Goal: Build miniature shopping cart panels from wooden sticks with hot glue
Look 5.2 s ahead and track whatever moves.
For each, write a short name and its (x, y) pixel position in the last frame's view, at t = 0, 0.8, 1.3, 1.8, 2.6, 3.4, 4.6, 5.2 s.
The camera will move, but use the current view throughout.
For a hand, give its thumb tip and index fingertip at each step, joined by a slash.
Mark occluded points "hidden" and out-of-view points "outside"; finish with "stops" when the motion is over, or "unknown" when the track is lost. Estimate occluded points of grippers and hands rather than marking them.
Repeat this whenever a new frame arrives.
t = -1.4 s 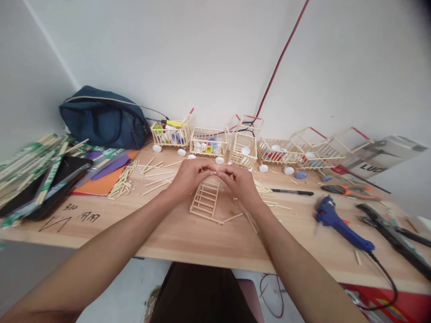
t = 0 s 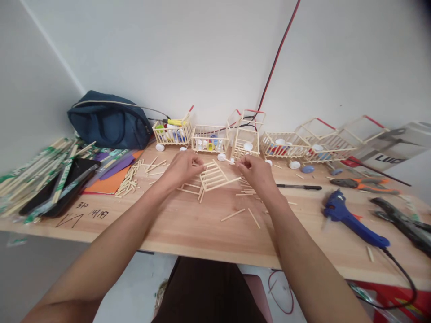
ladder-like stick panel with long rail: (213, 176) (205, 169) stops
thin wooden stick: hidden hidden (205, 194) (203, 196) (209, 198) (218, 188) (220, 192) (222, 195)
thin wooden stick: hidden (218, 187) (209, 190) (218, 190) (223, 196) (223, 196) (223, 196) (226, 197)
left hand: (205, 168)/(202, 169) (206, 192)/(203, 191) (195, 192)/(195, 198) (193, 195)/(193, 200) (208, 201)/(208, 201) (214, 191)/(212, 190) (207, 189)/(214, 189) (212, 196)/(215, 197)
right hand: (240, 165)/(239, 168) (232, 187)/(231, 192) (222, 188)/(214, 191) (232, 188)/(228, 193) (230, 183)/(228, 190) (227, 188)/(229, 192) (235, 192)/(236, 195) (238, 191)/(239, 194)

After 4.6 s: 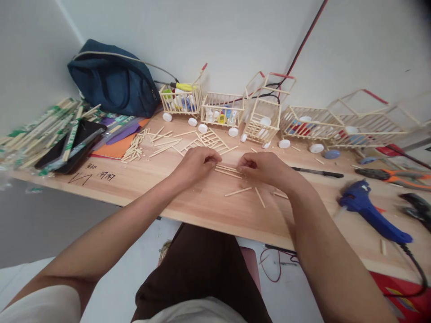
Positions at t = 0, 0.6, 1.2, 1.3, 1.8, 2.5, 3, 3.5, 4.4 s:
thin wooden stick: (238, 191) (238, 191) (238, 191) (238, 191) (235, 192) (228, 182) (232, 176) (227, 178) (225, 175)
thin wooden stick: (228, 174) (232, 174) (254, 175) (254, 175) (233, 189) (228, 179) (233, 174) (229, 175) (277, 149)
left hand: (213, 163)/(221, 163) (217, 171)/(221, 172) (212, 171)/(215, 175) (211, 172)/(214, 175) (212, 173)/(213, 174) (221, 177)/(224, 177) (223, 178)/(222, 182) (215, 175)/(218, 182) (212, 167)/(218, 164)
right hand: (242, 169)/(243, 172) (246, 168)/(247, 171) (251, 163)/(253, 166) (250, 163)/(252, 166) (249, 186)/(249, 190) (239, 187)/(241, 188) (246, 171)/(237, 171) (243, 170)/(236, 171) (295, 149)/(298, 158)

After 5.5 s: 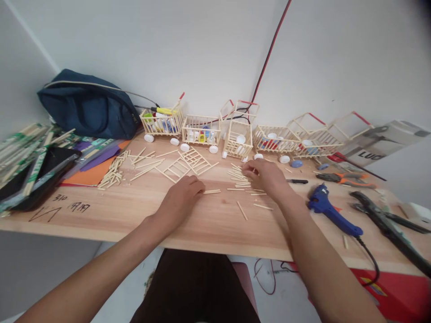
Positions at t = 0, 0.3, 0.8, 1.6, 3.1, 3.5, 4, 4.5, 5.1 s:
thin wooden stick: (212, 193) (212, 193) (211, 191) (213, 193) (215, 202) (209, 204) stops
short wooden stick: hidden hidden hidden (223, 180) (218, 187) stops
left hand: (202, 191)/(203, 196) (202, 192)/(203, 197) (203, 193)/(204, 197) (205, 194)/(206, 199) (213, 209)/(209, 213) (202, 195)/(208, 194) (202, 197)/(208, 195) (201, 197)/(206, 199) (212, 188)/(211, 195)
right hand: (248, 171)/(245, 173) (244, 173)/(244, 172) (244, 174)/(245, 176) (226, 185)/(226, 188) (224, 193)/(227, 198) stops

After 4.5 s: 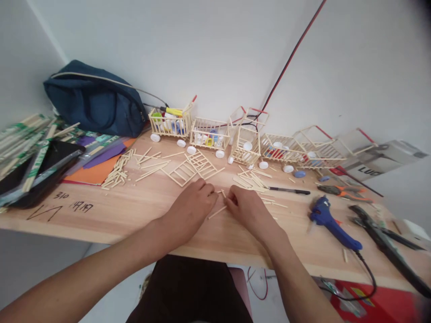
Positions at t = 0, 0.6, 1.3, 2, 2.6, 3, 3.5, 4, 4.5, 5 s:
left hand: (209, 202)/(213, 204) (220, 193)/(217, 200) (219, 196)/(216, 201) (220, 194)/(217, 200) (219, 191)/(218, 193) (218, 190)/(215, 196) stops

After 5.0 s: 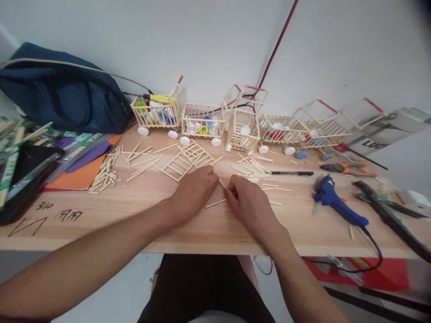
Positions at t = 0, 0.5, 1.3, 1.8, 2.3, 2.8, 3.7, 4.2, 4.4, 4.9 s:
left hand: (216, 182)/(213, 191) (216, 185)/(214, 192) (215, 184)/(214, 193) (217, 184)/(214, 192) (217, 183)/(215, 190) (216, 183)/(215, 191) (214, 186)/(209, 189) (210, 174)/(208, 183) (216, 184)/(210, 187) (212, 184)/(211, 188)

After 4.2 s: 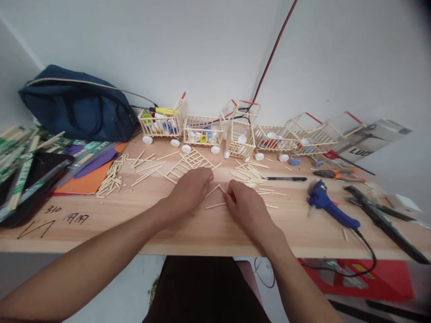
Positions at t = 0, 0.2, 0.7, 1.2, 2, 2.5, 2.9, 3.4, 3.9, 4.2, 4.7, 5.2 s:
thin wooden stick: (212, 191) (217, 188) (217, 187) (218, 189) (220, 184) (229, 180) (226, 170) (218, 169) (230, 161) (221, 170) (221, 167) (221, 166)
short wooden stick: (222, 189) (223, 189) (222, 189) (223, 188) (225, 185) (238, 172) (261, 154) (257, 139) (246, 157) (230, 164) (229, 168) (228, 169)
left hand: (211, 179)/(208, 188) (216, 189)/(211, 192) (212, 189)/(211, 193) (217, 188)/(211, 190) (213, 185)/(213, 190) (225, 182)/(224, 181) (226, 173)/(226, 161) (220, 173)/(226, 161) (222, 168)/(225, 153) (223, 174)/(224, 172) (220, 169)/(220, 178) (218, 170)/(221, 174)
right hand: (228, 194)/(230, 198) (227, 193)/(230, 198) (228, 194)/(229, 197) (229, 192)/(232, 198) (227, 189)/(232, 196) (239, 178)/(238, 182) (256, 160)/(255, 165) (258, 141)/(257, 145) (246, 161)/(246, 165) (231, 170)/(231, 174) (229, 176)/(228, 177) (228, 177)/(226, 173)

